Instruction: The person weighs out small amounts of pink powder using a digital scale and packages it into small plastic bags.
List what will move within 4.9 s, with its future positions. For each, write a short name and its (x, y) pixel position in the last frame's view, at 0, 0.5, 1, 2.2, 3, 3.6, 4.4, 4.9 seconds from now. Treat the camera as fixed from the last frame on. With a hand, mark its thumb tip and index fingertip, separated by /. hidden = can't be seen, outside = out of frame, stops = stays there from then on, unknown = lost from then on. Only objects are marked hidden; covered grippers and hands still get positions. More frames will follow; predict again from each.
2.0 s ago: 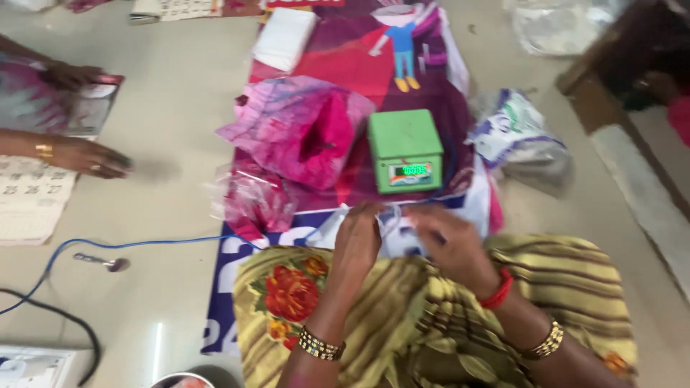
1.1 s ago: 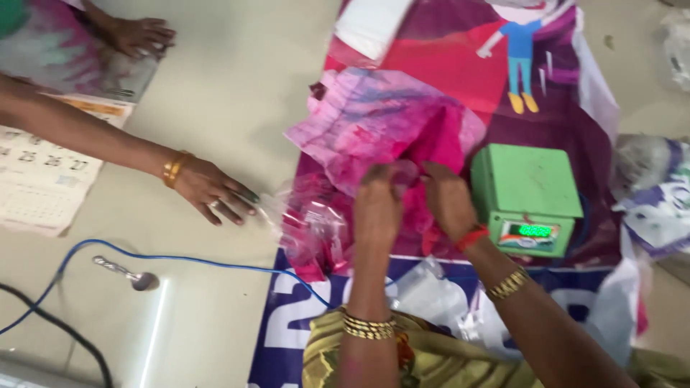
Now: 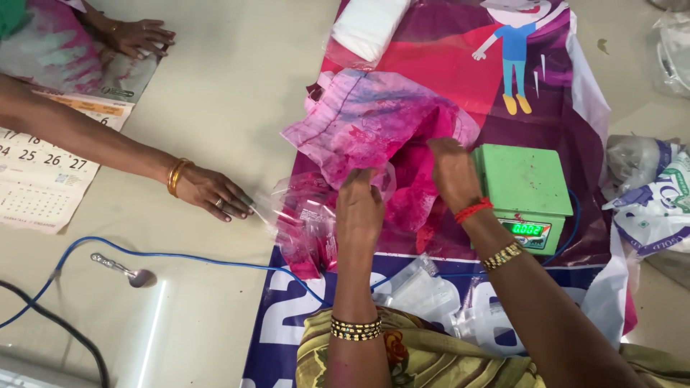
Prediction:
small clear plastic bag: (382, 181) (381, 178) (375, 175) (370, 143) (372, 150) (400, 154) (408, 156) (398, 157)
metal spoon: hidden (417, 160) (420, 166) (425, 172) (437, 165) (463, 143) (456, 143) (420, 137)
left hand: (370, 187)/(376, 166) (370, 187)/(376, 163) (364, 184)/(367, 162) (365, 152)/(367, 134) (364, 157)/(367, 140) (398, 148)/(394, 138) (405, 156)/(403, 135) (398, 149)/(394, 129)
right hand: (440, 157)/(430, 142) (436, 162)/(426, 149) (441, 157)/(435, 158) (447, 169)/(441, 169) (472, 167)/(465, 167) (514, 139)/(503, 139) (489, 130)/(480, 131) (434, 146)/(435, 134)

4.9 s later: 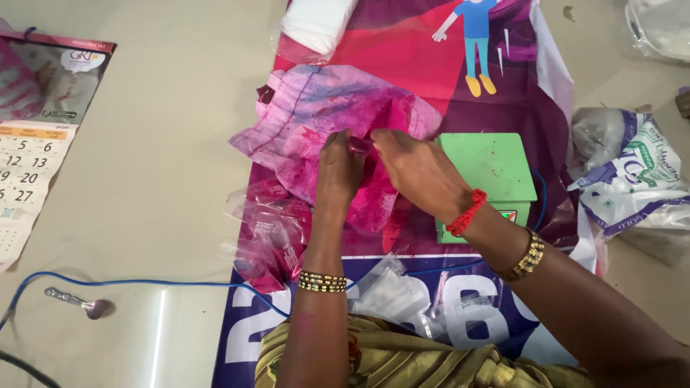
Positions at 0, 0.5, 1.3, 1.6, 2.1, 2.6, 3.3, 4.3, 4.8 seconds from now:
small clear plastic bag: (358, 160) (350, 154) (339, 152) (339, 151) (348, 155) (362, 158) (368, 158) (342, 160) (413, 194)
metal spoon: (367, 141) (404, 142) (384, 165) (388, 167) (404, 159) (415, 142) (387, 143) (386, 175) hidden
left hand: (357, 152)/(351, 131) (343, 152)/(336, 126) (334, 152)/(327, 124) (333, 152)/(327, 125) (343, 156)/(337, 128) (362, 156)/(354, 132) (364, 163)/(361, 137) (344, 162)/(344, 130) (403, 201)/(420, 170)
right hand: (381, 149)/(382, 137) (445, 140)/(437, 137) (403, 158)/(397, 158) (419, 165)/(416, 163) (449, 158)/(442, 158) (469, 137)/(460, 138) (407, 139)/(401, 136) (410, 173)/(406, 170) (466, 211)/(467, 176)

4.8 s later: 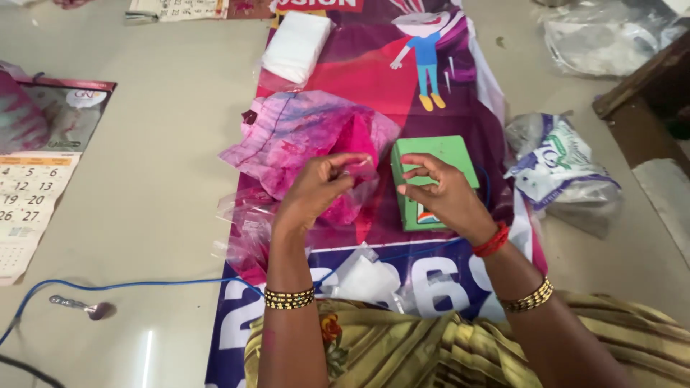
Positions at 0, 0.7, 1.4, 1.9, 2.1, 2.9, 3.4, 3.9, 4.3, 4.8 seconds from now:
small clear plastic bag: (360, 176) (474, 290) (531, 339) (492, 288) (481, 275) (435, 146) (433, 159) (428, 149) (434, 156) (434, 156)
left hand: (353, 182)/(365, 156) (453, 265)/(469, 235) (505, 277)/(520, 251) (475, 252)/(488, 229) (464, 239)/(477, 217) (395, 229)/(395, 218) (391, 230)/(394, 219) (391, 229)/(394, 219) (393, 231)/(396, 222) (391, 235)/(393, 224)
right hand: (404, 186)/(404, 159) (522, 287)/(524, 253) (549, 318)/(544, 295) (519, 276)/(512, 272) (505, 259)/(501, 256) (449, 139)/(451, 137) (457, 175)/(455, 174) (452, 155)/(449, 154) (451, 174)/(449, 171) (449, 174)/(446, 169)

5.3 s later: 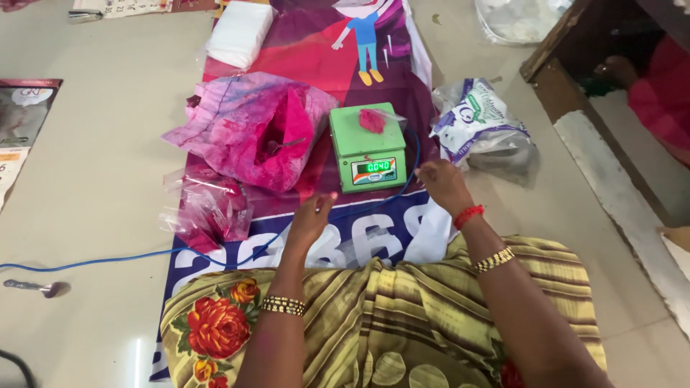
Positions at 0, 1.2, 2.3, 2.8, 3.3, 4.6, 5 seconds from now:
metal spoon: (286, 144) hidden hidden hidden hidden (278, 143) (262, 131)
left hand: (332, 199)/(326, 202) (359, 242)/(347, 232) (406, 320)/(389, 317) (425, 335)/(415, 321) (397, 263)/(387, 242) (377, 250)/(370, 238) (379, 254)/(376, 240)
right hand: (420, 170)/(423, 166) (523, 209)/(518, 203) (513, 230)/(505, 220) (506, 238)/(499, 229) (487, 247)/(485, 235) (288, 142)/(292, 137) (276, 117)/(277, 113)

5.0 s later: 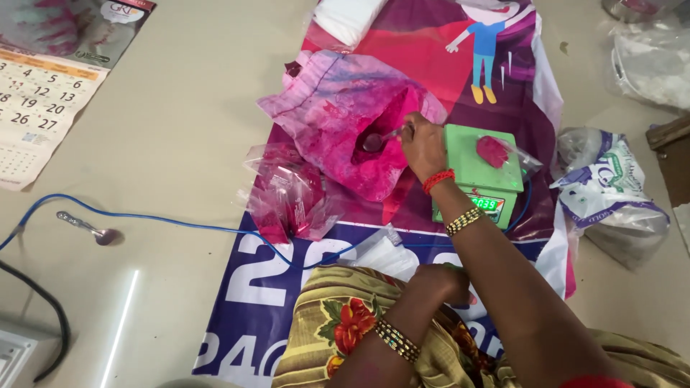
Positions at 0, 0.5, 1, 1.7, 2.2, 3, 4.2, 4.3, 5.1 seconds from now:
metal spoon: (388, 137) (390, 141) (402, 150) (539, 225) (586, 212) (552, 185) (555, 192) (555, 199) (576, 219)
left hand: (474, 303)/(466, 283) (472, 304)/(462, 284) (472, 306)/(465, 279) (473, 306)/(461, 278) (469, 309)/(460, 278) (473, 308)/(465, 279) (469, 305)/(463, 275) (469, 305)/(464, 274) (460, 301)/(453, 275)
right hand: (405, 125)/(406, 120) (409, 133)/(407, 129) (433, 150)/(431, 147) (591, 252)/(583, 245) (630, 237)/(625, 231) (585, 200)/(581, 196) (575, 218)/(575, 209) (580, 225)/(580, 220) (603, 260)/(607, 255)

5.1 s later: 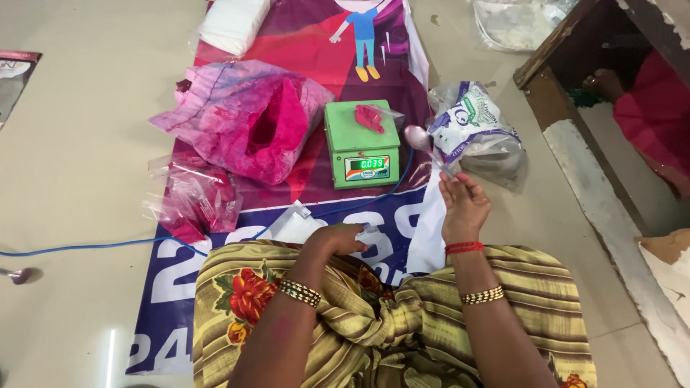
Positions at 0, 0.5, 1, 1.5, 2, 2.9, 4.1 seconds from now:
metal spoon: (430, 152) (300, 123) (286, 123) (290, 125) (299, 130) (444, 154) (433, 147)
left hand: (366, 250)/(362, 230) (386, 264)/(384, 244) (380, 268)/(369, 261) (377, 272)/(370, 260) (385, 276)/(383, 260) (387, 280)/(385, 257) (381, 279)/(378, 257)
right hand: (456, 181)/(459, 176) (325, 118)/(324, 111) (297, 116)/(298, 111) (308, 119)/(308, 116) (330, 130)/(329, 128) (478, 168)/(477, 165) (463, 162)/(464, 159)

